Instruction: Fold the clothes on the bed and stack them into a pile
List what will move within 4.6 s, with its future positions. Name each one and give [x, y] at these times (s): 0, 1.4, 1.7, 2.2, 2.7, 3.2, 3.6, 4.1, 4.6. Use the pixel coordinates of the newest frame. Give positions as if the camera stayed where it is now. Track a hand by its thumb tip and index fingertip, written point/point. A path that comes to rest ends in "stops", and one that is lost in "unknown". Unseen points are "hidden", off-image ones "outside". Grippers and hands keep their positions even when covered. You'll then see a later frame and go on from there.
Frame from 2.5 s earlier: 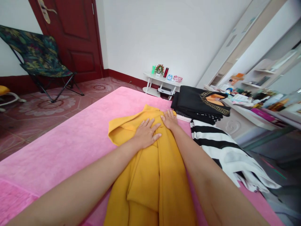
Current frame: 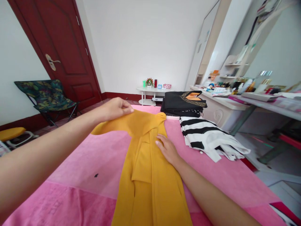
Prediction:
mustard yellow top: [148, 160] [148, 169] [149, 162] [152, 155] [153, 150] [154, 150] [153, 151] [152, 159] [147, 166]
right hand: [157, 141]/[156, 137] [150, 190]/[147, 196] [153, 154]/[155, 156] [163, 129]/[164, 131] [165, 116]/[164, 112] [160, 113]/[160, 112] [156, 119]/[154, 116] [162, 135]/[154, 127] [180, 174]/[163, 165]

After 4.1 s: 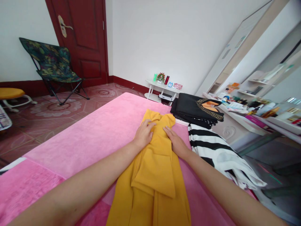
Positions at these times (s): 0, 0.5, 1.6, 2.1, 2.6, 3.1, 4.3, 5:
mustard yellow top: [154, 164] [153, 176] [159, 146] [158, 147] [175, 112] [163, 130] stops
left hand: [151, 133]/[156, 125] [123, 173]/[147, 167] [151, 125]/[150, 123] [150, 126]/[147, 121] [153, 111]/[157, 107] [141, 135]/[148, 135] [146, 136]/[153, 137] [158, 138]/[156, 139]
right hand: [170, 140]/[164, 128] [189, 195]/[172, 180] [175, 136]/[175, 135] [173, 134]/[176, 132] [190, 123]/[189, 118] [181, 147]/[176, 142] [178, 149]/[174, 145] [170, 145]/[173, 152]

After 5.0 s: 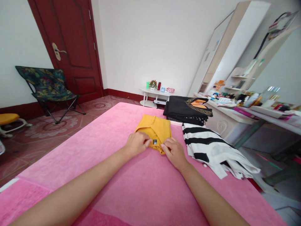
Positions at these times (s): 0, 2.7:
left hand: [151, 139]/[150, 141] [139, 126]/[141, 129]

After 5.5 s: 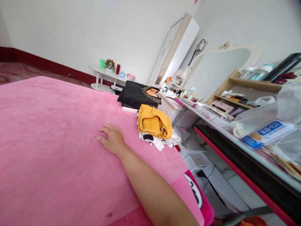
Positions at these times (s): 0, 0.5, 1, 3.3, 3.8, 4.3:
mustard yellow top: [154, 122] [154, 122] [154, 122] [112, 142] [61, 69] [71, 157]
right hand: [97, 138]/[98, 130] [98, 138]/[98, 130] [98, 138]/[98, 130] [131, 142]/[129, 135] unknown

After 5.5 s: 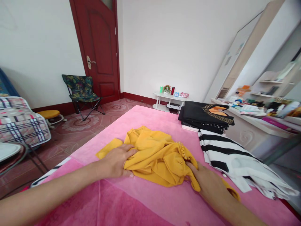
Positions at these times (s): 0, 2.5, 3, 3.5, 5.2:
mustard yellow top: [153, 156] hidden [136, 118] stops
black and white striped top: [233, 160] [196, 130] [172, 155] [182, 158] [173, 149]
right hand: [191, 176]/[185, 164] [202, 105]/[201, 107] [201, 149]/[202, 144] [208, 157]/[211, 153] unknown

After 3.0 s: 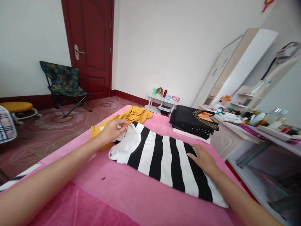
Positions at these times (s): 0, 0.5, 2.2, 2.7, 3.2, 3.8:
black and white striped top: [165, 160] [174, 164] [166, 155] [167, 151] [157, 165] [144, 143]
left hand: [127, 126]/[128, 124] [143, 150]/[142, 146] [139, 154]/[141, 135] [123, 138]/[133, 127] [126, 182]/[140, 145] [120, 143]/[129, 129]
right hand: [190, 153]/[192, 148] [197, 161]/[200, 157] unknown

